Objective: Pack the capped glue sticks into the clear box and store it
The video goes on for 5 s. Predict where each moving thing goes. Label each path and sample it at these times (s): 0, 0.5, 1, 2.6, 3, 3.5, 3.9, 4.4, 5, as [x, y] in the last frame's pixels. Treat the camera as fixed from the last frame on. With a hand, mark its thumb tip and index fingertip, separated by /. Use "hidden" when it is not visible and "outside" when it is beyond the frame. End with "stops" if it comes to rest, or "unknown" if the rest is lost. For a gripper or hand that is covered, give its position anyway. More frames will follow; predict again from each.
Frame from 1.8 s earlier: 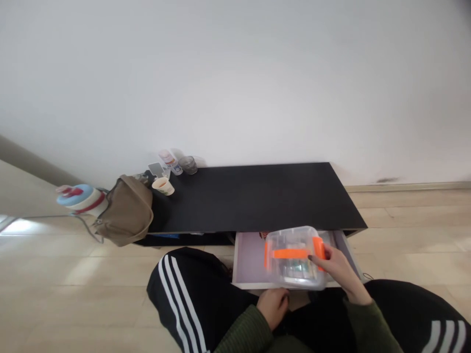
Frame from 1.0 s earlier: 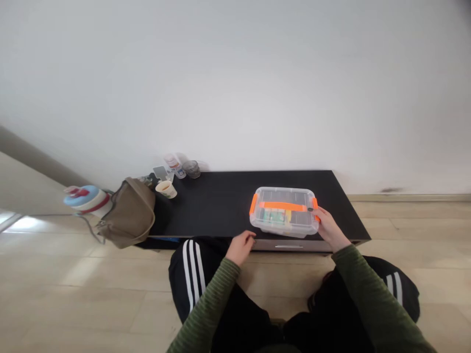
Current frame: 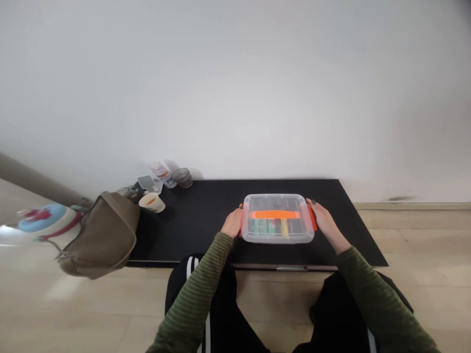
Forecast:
clear plastic box with orange latches: [277, 221] [276, 219] [258, 207] [241, 204] stops
clear lid with orange handle: [277, 215] [278, 215] [321, 195] [313, 202] stops
yellow glue stick: [285, 227] [284, 226] [272, 208] hidden [246, 205] stops
green and white glue stick: [272, 227] [264, 228] [259, 210] [242, 199] [258, 233] [284, 237] [289, 215] [286, 212] [290, 216]
green and white glue stick: [278, 227] [271, 227] [266, 209] [244, 193] [264, 210] [289, 231] [293, 211] [290, 207] [295, 212]
green and white glue stick: [261, 227] [255, 229] [249, 214] [233, 213] stops
yellow glue cap: hidden hidden [270, 202] hidden [243, 203] [243, 203] [243, 203] [243, 203] hidden
white glue cap: hidden hidden hidden hidden [250, 223] [257, 222] [278, 228] [277, 216] hidden
right hand: [310, 205]/[304, 200] [304, 205]/[304, 193] [336, 201]/[341, 197] [246, 198]/[248, 187] [258, 235]/[257, 221] [284, 240]/[288, 231] [290, 220]/[295, 213] [284, 220]/[288, 209] [254, 201]/[251, 196]

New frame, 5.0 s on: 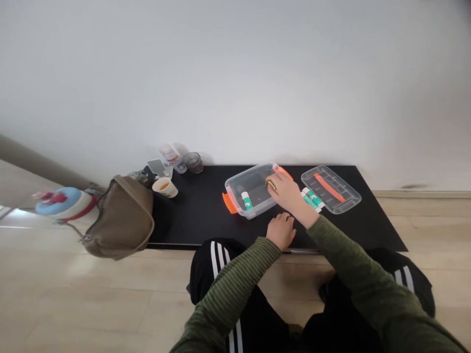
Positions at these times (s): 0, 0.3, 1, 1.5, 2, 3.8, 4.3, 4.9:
yellow glue stick: [271, 184] [262, 184] [244, 182] [303, 222] [338, 197] [332, 191] stops
green and white glue stick: [247, 201] [247, 201] [245, 191] [301, 232] [325, 202] [317, 197] stops
yellow glue cap: hidden hidden [242, 182] [299, 220] [301, 215] [301, 206] stops
left hand: [295, 231]/[294, 223] [291, 226]/[288, 220] [280, 214]/[282, 212] [298, 218]/[294, 218] [297, 216]/[289, 214] [303, 269]/[301, 272] [283, 189]/[287, 223] [293, 205]/[290, 211]
right hand: [273, 187]/[269, 181] [258, 193]/[263, 190] [252, 199]/[251, 186] [296, 231]/[297, 222] [319, 208]/[324, 198] [310, 266]/[306, 269] unknown

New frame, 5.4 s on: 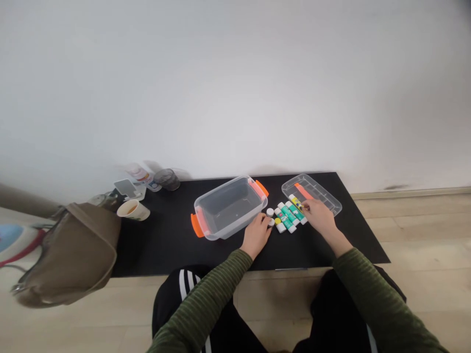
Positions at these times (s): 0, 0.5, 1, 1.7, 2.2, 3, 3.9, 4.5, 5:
yellow glue stick: [297, 203] [296, 201] [297, 201] [294, 212] [284, 227] [278, 230] [259, 238] [259, 242] [260, 247]
yellow glue cap: [277, 222] [278, 221] [278, 221] [278, 230] [269, 222] [268, 224] [260, 227] stops
white glue cap: [281, 227] [281, 227] [281, 227] [281, 227] [281, 227] [281, 227] [281, 227] [281, 227] [277, 238]
left hand: [269, 229]/[271, 222] [275, 225]/[280, 221] [276, 224]/[278, 221] [281, 230]/[277, 232] [267, 220]/[268, 224] [270, 224]/[270, 222] [263, 229]/[259, 226] [275, 238]/[276, 233] [278, 241]/[282, 234]
right hand: [304, 207]/[301, 206] [300, 205]/[299, 203] [302, 205]/[301, 203] [295, 216]/[294, 210] [290, 232]/[284, 224] [282, 235]/[278, 229] [288, 224]/[288, 223] [284, 225]/[287, 223] [284, 224]/[288, 224]

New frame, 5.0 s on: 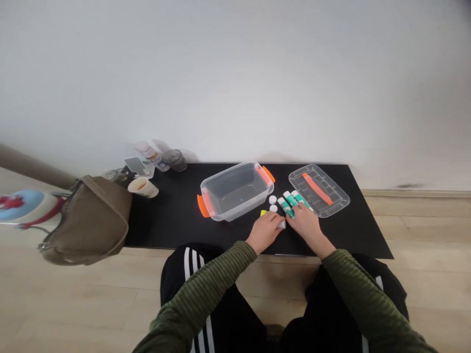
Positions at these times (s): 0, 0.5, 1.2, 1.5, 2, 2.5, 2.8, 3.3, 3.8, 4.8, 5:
green and white glue stick: [286, 207] [290, 206] [281, 214] [280, 214] [280, 217] [281, 218] [293, 207] [286, 210] [277, 222] stops
white glue cap: [283, 225] [270, 206] [266, 201] [267, 204] [270, 204] [273, 203] [287, 196] [281, 202] stops
left hand: [281, 229]/[286, 222] [275, 210]/[272, 206] [268, 204]/[269, 202] [270, 206]/[269, 202] [272, 207]/[272, 202] [273, 205]/[276, 202] [274, 211]/[278, 205] [274, 215]/[280, 210] [273, 213]/[278, 205] [273, 214]/[276, 209] [271, 211]/[273, 205]
right hand: [289, 213]/[292, 213] [294, 214]/[295, 213] [286, 223]/[286, 219] [286, 224]/[285, 218] [284, 224]/[281, 222] [285, 220]/[282, 225] [295, 214]/[294, 214] [288, 218]/[292, 218] [293, 209]/[294, 208] stops

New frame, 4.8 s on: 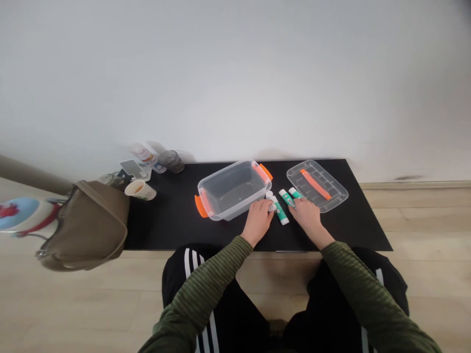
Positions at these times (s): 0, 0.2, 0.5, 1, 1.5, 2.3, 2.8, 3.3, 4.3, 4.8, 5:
green and white glue stick: [287, 198] [286, 199] [283, 205] [281, 208] [284, 208] [284, 211] [284, 218] [286, 210] stops
green and white glue stick: [296, 195] [296, 195] [296, 195] [296, 195] [296, 195] [296, 195] [296, 195] [296, 195] [301, 196] [311, 196] [304, 201]
white glue cap: [272, 208] [270, 205] [267, 201] [266, 201] [270, 203] [271, 206] [276, 206] [277, 204] [279, 200] stops
white glue cap: [269, 194] [269, 194] [269, 194] [269, 194] [269, 194] [269, 194] [269, 194] hidden hidden [286, 210] [278, 207]
left hand: [272, 212]/[275, 206] [270, 209]/[272, 203] [267, 201]/[267, 198] [264, 199]/[266, 201] [267, 201]/[268, 199] [271, 204]/[271, 201] [276, 206]/[278, 199] [276, 197]/[278, 193] [277, 196]/[278, 198] [282, 212]/[283, 205] [274, 207]/[274, 203]
right hand: [291, 206]/[295, 206] [290, 207]/[293, 206] [290, 211]/[289, 208] [288, 216]/[286, 211] [292, 213]/[288, 206] [291, 215]/[287, 209] [287, 223]/[285, 220] [286, 216]/[290, 215] [296, 203]/[298, 201] [301, 204]/[302, 199] [295, 211]/[294, 203]

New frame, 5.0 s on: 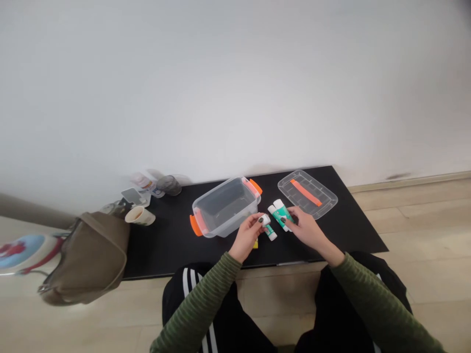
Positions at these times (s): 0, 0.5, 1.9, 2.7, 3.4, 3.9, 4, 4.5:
clear plastic box with orange latches: [226, 207] [226, 207] [226, 207] [232, 205] [234, 216] stops
green and white glue stick: [283, 211] [278, 222] [277, 225] [260, 214] [213, 222] [213, 223] [214, 223] [208, 231]
white glue cap: [265, 219] [263, 218] [264, 222] [257, 205] [212, 215] [212, 218] [212, 218] [205, 222]
left hand: [264, 219]/[266, 216] [259, 216]/[263, 213] [265, 223]/[267, 214] [204, 209]/[203, 207] [204, 229]/[201, 219] stops
right hand: [286, 221]/[284, 213] [282, 228]/[278, 220] [281, 231]/[275, 222] [264, 224]/[263, 217] [215, 230]/[223, 224] [219, 228]/[221, 225] [219, 228]/[222, 226] [237, 222]/[235, 217]

